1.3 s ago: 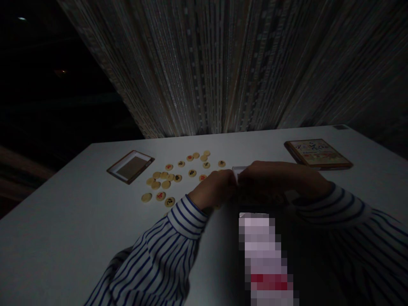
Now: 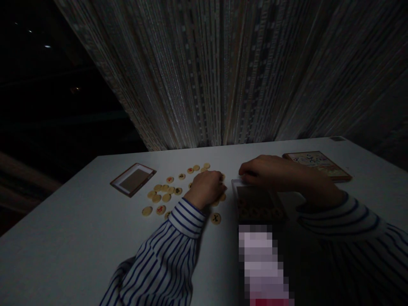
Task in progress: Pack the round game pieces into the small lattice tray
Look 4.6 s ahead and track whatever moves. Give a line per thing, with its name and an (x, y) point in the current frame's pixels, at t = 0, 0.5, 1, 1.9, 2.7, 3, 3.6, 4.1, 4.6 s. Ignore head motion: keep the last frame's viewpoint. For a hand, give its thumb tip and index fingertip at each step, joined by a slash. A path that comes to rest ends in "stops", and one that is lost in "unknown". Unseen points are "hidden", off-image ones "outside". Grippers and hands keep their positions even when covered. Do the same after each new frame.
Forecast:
round wooden game piece with black character: hidden hidden (225, 172) (234, 164) (239, 167) (239, 168) (256, 185) (252, 200) (251, 203)
left hand: (225, 187)/(220, 184) (223, 185)/(222, 184) (227, 175)/(226, 166) (238, 169)/(234, 156) (237, 163)/(235, 165) (236, 164)/(237, 166) (252, 178)/(252, 180) (249, 199)/(250, 195) (247, 202)/(248, 199)
right hand: (246, 177)/(243, 180) (246, 177)/(244, 180) (245, 173)/(243, 178) (240, 162)/(234, 163) (243, 166)/(237, 166) (245, 167)/(237, 167) (264, 191)/(252, 181) (260, 207)/(248, 198) (255, 209)/(243, 202)

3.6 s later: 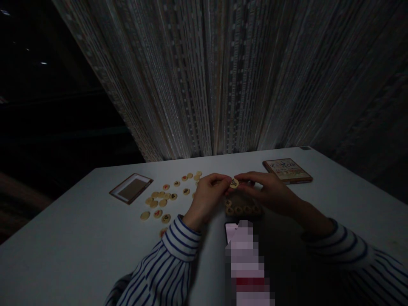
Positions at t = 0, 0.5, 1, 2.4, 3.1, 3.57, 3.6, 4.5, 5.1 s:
round wooden game piece with black character: (234, 184) (233, 196) (232, 199) (233, 201) hidden hidden hidden hidden hidden
left hand: (231, 179)/(232, 180) (230, 195)/(232, 194) (230, 198)/(231, 197) (221, 200)/(225, 197) stops
right hand: (239, 188)/(232, 181) (238, 201)/(230, 195) (235, 203)/(226, 198) (240, 200)/(235, 200) (238, 200)/(238, 204) (239, 202)/(239, 205) (239, 202)/(239, 205) (239, 201)/(238, 204) (237, 204)/(229, 202)

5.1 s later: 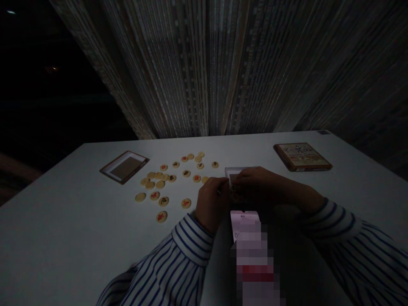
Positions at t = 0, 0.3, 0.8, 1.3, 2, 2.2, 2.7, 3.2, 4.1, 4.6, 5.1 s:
left hand: (226, 184)/(230, 181) (224, 183)/(228, 180) (230, 195)/(232, 186) (232, 202)/(234, 189) (234, 198)/(232, 202) (235, 198)/(232, 203) (234, 199)/(235, 200) (228, 192)/(232, 186) (200, 160)/(197, 158) (200, 166)/(198, 164) (201, 162)/(200, 160)
right hand: (244, 191)/(234, 188) (247, 174)/(238, 171) (269, 180)/(261, 172) (270, 187)/(260, 178) (272, 182)/(268, 183) (272, 181)/(268, 184) (272, 182)/(268, 185) (279, 173)/(272, 173) (230, 150)/(227, 152) (227, 157)/(226, 158) (227, 157)/(226, 158)

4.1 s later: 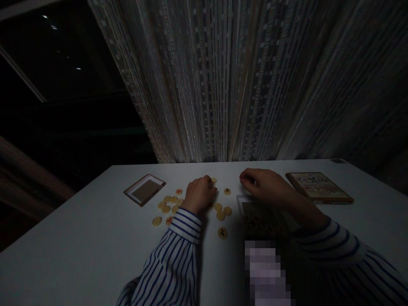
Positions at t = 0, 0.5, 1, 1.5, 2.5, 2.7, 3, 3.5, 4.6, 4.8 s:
round wooden game piece with black character: hidden hidden (213, 185) (221, 180) (250, 190) (260, 199) (265, 212) (264, 216) stops
left hand: (215, 187)/(211, 184) (214, 192)/(212, 190) (215, 188)/(214, 186) (222, 183)/(223, 172) (250, 196)/(253, 181) (260, 207)/(262, 191) (264, 217)/(265, 203) (270, 222)/(267, 214) (264, 215)/(264, 213) (264, 216)/(265, 212)
right hand: (243, 180)/(241, 181) (241, 186)/(239, 186) (241, 186)/(239, 186) (242, 183)/(240, 185) (277, 201)/(269, 200) (285, 207)/(277, 204) (282, 214)/(275, 210) (273, 223)/(266, 213) (274, 222)/(264, 214) (273, 225)/(262, 212)

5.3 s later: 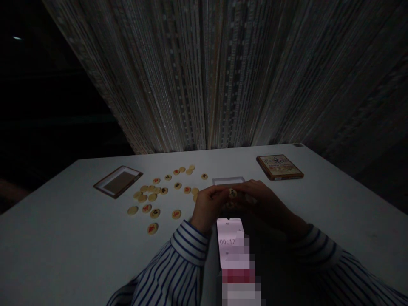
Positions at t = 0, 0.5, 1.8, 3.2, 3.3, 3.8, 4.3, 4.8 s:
left hand: (230, 191)/(232, 192) (215, 184)/(217, 182) (212, 185)/(215, 185) (212, 186)/(215, 186) (212, 186)/(215, 186) (212, 185)/(215, 186) (214, 194)/(216, 191) (215, 197)/(217, 194)
right hand: (235, 198)/(226, 190) (239, 195)/(235, 187) (238, 196)/(234, 193) (240, 198)/(234, 195) (240, 198)/(233, 195) (248, 180)/(243, 181) (250, 187)/(248, 188) (249, 190)/(249, 191)

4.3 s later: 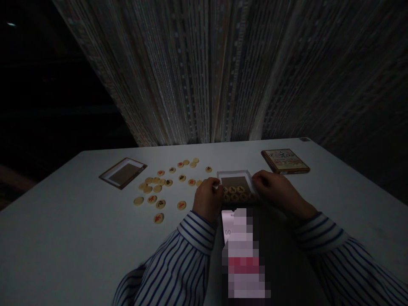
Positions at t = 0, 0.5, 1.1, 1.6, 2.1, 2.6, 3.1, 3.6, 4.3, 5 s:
round wooden game piece with black character: (208, 169) (208, 169) (208, 169) (208, 169) (208, 169) (208, 169) (210, 170) (209, 169) (217, 152) (231, 153)
left hand: (220, 187)/(221, 184) (220, 190)/(223, 187) (220, 187)/(222, 187) (218, 183)/(221, 183) (207, 150)/(207, 151) (206, 160)/(208, 155) (209, 171)/(210, 164) (211, 168)/(211, 163) (217, 157)/(219, 146) (231, 160)/(235, 145)
right hand: (256, 180)/(254, 182) (255, 183)/(254, 185) (256, 180)/(255, 182) (260, 175)/(257, 176) (249, 153)/(245, 155) (239, 156)/(236, 155) (236, 161)/(234, 159) (235, 162)/(233, 160) (235, 163)/(232, 160) (257, 176)/(249, 171)

